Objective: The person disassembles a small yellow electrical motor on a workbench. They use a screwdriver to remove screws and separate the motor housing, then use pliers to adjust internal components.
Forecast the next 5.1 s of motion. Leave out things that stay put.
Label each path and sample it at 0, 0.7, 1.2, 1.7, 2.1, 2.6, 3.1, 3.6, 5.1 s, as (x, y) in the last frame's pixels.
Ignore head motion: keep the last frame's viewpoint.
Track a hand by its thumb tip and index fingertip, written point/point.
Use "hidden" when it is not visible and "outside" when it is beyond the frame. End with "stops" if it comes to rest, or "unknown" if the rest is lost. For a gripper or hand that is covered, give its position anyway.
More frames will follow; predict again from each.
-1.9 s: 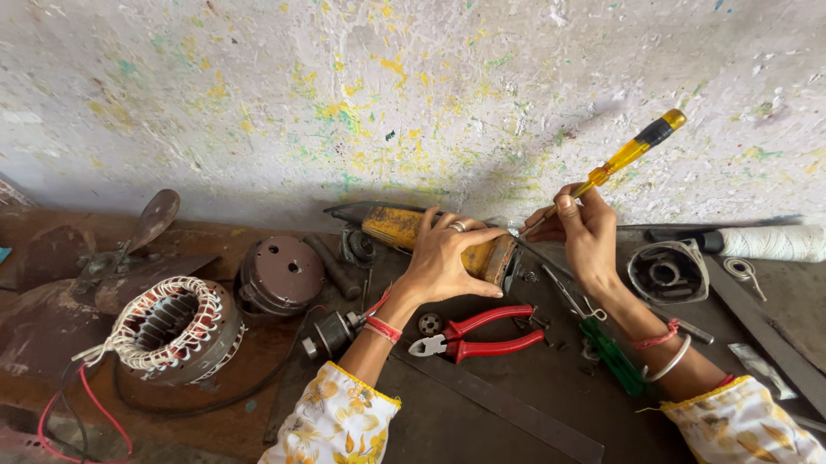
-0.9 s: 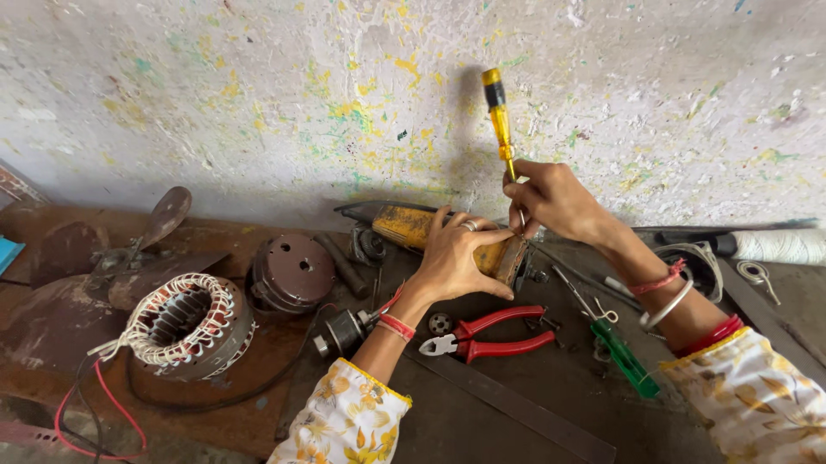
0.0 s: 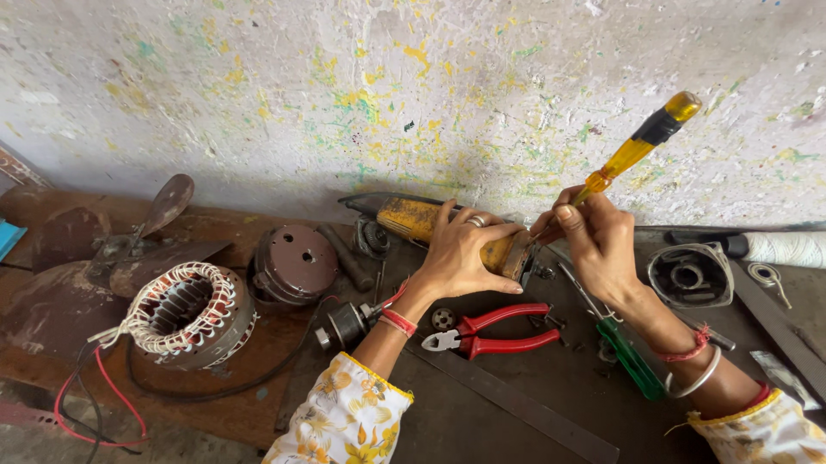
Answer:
yellow screwdriver with black band: (600, 179) (609, 222) (515, 164) (560, 163) (596, 246) (547, 236) stops
left hand: (518, 294)/(517, 228) (521, 295)/(518, 229) (519, 292)/(515, 239) (510, 298)/(518, 227) (499, 292)/(514, 223) (497, 292)/(515, 224) (489, 282)/(512, 219) (489, 282)/(510, 220) (499, 282)/(510, 230)
right hand: (563, 206)/(558, 206) (565, 230)/(565, 226) (519, 200)/(517, 206) (556, 198)/(552, 211) (598, 261)/(607, 257) (518, 302)/(543, 231) (517, 293)/(536, 231) (523, 289)/(540, 236) (515, 303)/(545, 238)

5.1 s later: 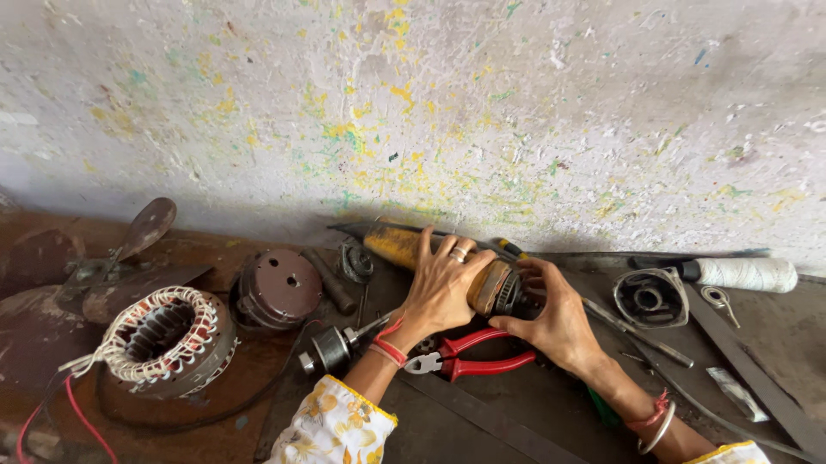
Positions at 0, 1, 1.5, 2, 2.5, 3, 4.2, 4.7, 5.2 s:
yellow screwdriver with black band: (516, 253) (516, 253) (516, 253) (516, 253) (516, 253) (516, 253) (516, 253) (539, 268) (538, 269)
left hand: (479, 304)/(489, 254) (492, 308)/(492, 253) (480, 305)/(494, 256) (479, 302)/(495, 259) (482, 302)/(497, 255) (499, 314)/(494, 259) (478, 303)/(497, 250) (473, 304)/(503, 238) (476, 300)/(498, 247)
right hand: (495, 323)/(522, 262) (486, 320)/(521, 273) (497, 321)/(526, 281) (497, 319)/(524, 286) (513, 323)/(531, 272) (506, 323)/(536, 259) (568, 273)/(560, 254) (556, 291)/(538, 263) (555, 287)/(547, 257)

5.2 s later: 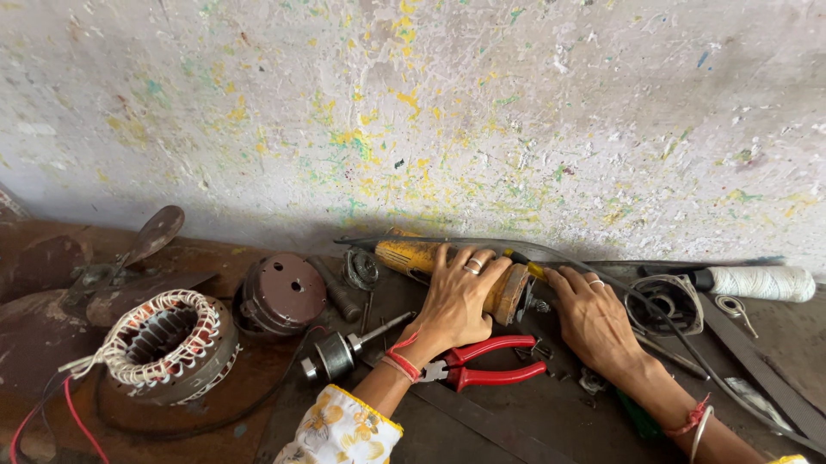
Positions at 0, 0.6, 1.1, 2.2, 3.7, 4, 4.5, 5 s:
yellow screwdriver with black band: (545, 277) (546, 281) (561, 280) (645, 268) (645, 284) (619, 269) (579, 300) (558, 307)
left hand: (482, 312)/(504, 258) (485, 315)/(504, 259) (490, 318)/(506, 260) (488, 318)/(506, 259) (522, 324)/(501, 261) (521, 332)/(502, 261) (516, 331)/(502, 260) (508, 334)/(505, 259)
right hand: (563, 300)/(554, 268) (579, 307)/(557, 275) (562, 290)/(564, 280) (688, 255)/(664, 259) (664, 257)/(648, 262) (603, 253)/(600, 272) (565, 309)/(584, 302) (519, 330)/(539, 258)

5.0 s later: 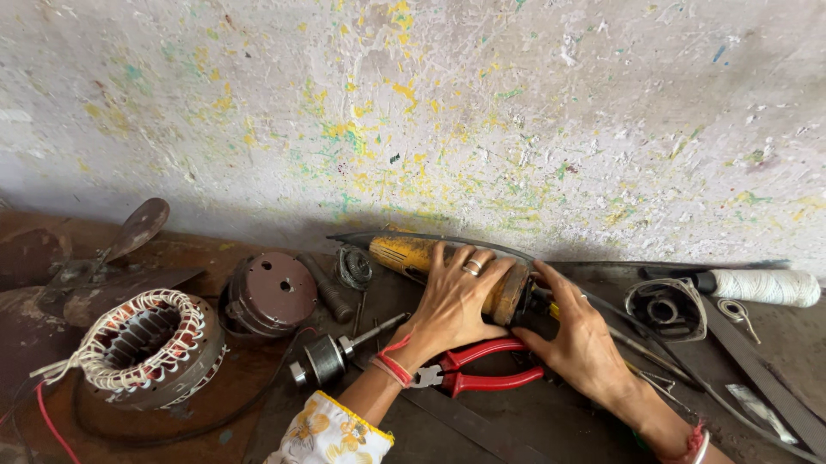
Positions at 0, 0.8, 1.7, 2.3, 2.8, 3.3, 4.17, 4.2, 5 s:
left hand: (508, 336)/(507, 259) (460, 301)/(486, 250) (440, 288)/(468, 242) (479, 314)/(501, 260) (481, 313)/(506, 255) (478, 309)/(507, 260) (495, 306)/(515, 258) (496, 303)/(515, 258) (491, 304)/(511, 265)
right hand: (521, 333)/(543, 259) (516, 326)/(547, 255) (522, 328)/(555, 256) (530, 326)/(548, 275) (522, 328)/(543, 270) (522, 329)/(540, 275) (521, 318)/(545, 285) stops

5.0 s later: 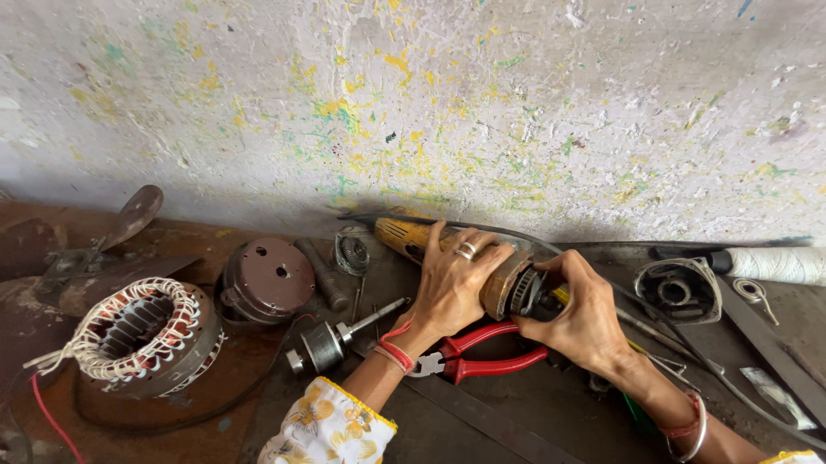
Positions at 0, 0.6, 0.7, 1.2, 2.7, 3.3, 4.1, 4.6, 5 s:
yellow angle grinder motor body: (452, 258) (440, 255) stops
yellow screwdriver with black band: (563, 296) (563, 296) (563, 296) (567, 298) (696, 271) (614, 279) (610, 260) (608, 261) (645, 278)
left hand: (490, 288)/(509, 246) (502, 286)/(498, 239) (504, 285)/(497, 239) (486, 283)/(492, 235) (499, 276)/(495, 237) (491, 277)/(496, 239) stops
right hand: (522, 316)/(543, 267) (555, 279)/(566, 262) (560, 275)/(570, 252) (555, 311)/(574, 281) (750, 247)/(748, 234) (653, 260)/(669, 256) (655, 233)/(650, 233) (617, 249)/(613, 246) (685, 268)/(677, 266)

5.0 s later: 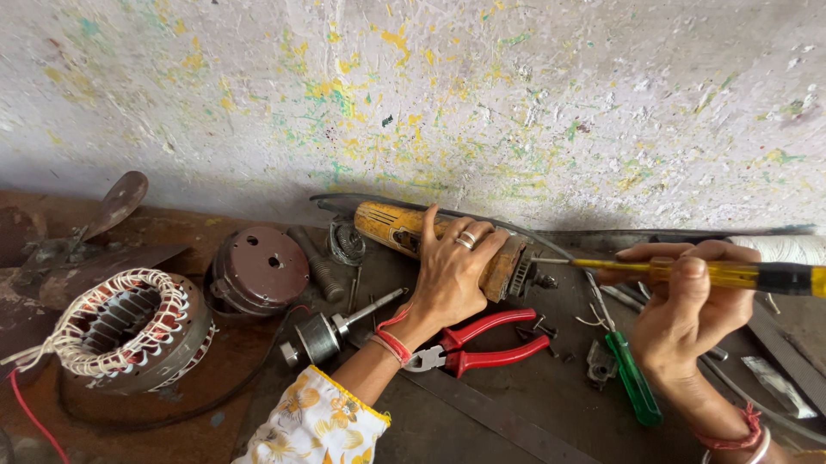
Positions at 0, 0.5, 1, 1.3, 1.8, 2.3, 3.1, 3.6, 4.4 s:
yellow screwdriver with black band: (658, 269) (649, 268) (643, 300) (582, 370) (630, 321) (622, 353) (547, 365) (543, 374) (510, 388)
right hand: (698, 259)/(688, 257) (666, 253)/(668, 256) (634, 268)/(665, 282) (561, 350)/(556, 336) (613, 295)/(587, 312) (596, 325)/(583, 335) (519, 342)/(522, 334) (505, 358)/(523, 340) (476, 392)/(492, 369)

